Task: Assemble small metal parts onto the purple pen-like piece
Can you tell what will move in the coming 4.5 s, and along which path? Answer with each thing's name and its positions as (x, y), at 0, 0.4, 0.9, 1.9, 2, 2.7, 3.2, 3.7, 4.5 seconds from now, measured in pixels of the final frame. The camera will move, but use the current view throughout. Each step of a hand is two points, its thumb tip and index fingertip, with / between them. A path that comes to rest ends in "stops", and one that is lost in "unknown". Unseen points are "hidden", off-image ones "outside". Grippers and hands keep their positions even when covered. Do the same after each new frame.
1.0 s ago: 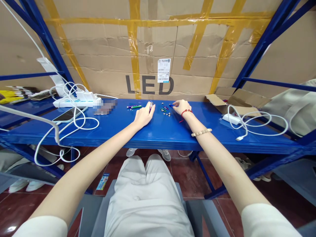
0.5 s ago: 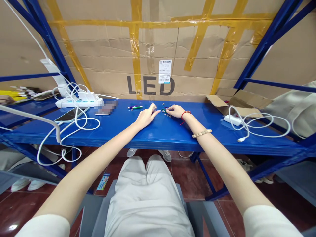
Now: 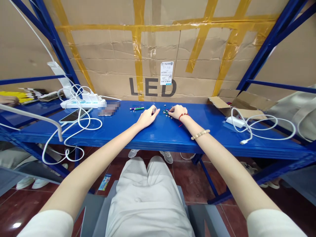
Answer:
purple pen-like piece: (154, 111) (149, 110) (150, 110) (151, 110) (151, 110) (153, 110) (152, 109) (155, 112) (160, 106)
small metal pen tip: hidden (165, 115) (158, 112) (155, 109) (155, 108) (154, 104) hidden hidden hidden
left hand: (160, 110)/(156, 114) (157, 106)/(157, 116) (157, 107)/(156, 114) (157, 107)/(155, 114) (157, 107)/(155, 114) (159, 111)/(158, 114) (157, 110)/(156, 112) (155, 115)/(155, 111) (154, 113)/(151, 109)
right hand: (168, 112)/(171, 112) (165, 114)/(169, 114) (160, 114)/(160, 114) (157, 113)/(159, 113) (157, 112)/(158, 112) (156, 106)/(155, 106) (156, 108)/(153, 106) (152, 117)/(150, 106) (165, 101)/(163, 102)

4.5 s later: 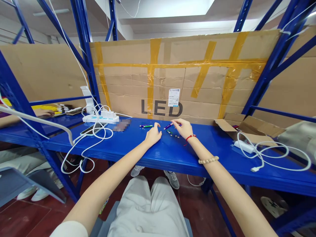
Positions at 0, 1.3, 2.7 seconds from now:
purple pen-like piece: (168, 126) (177, 129) (180, 129)
left hand: (162, 131)/(160, 127) (163, 132)/(161, 129) (157, 132)/(154, 130)
right hand: (173, 122)/(171, 123) (179, 130)/(181, 130) (186, 124)/(187, 125)

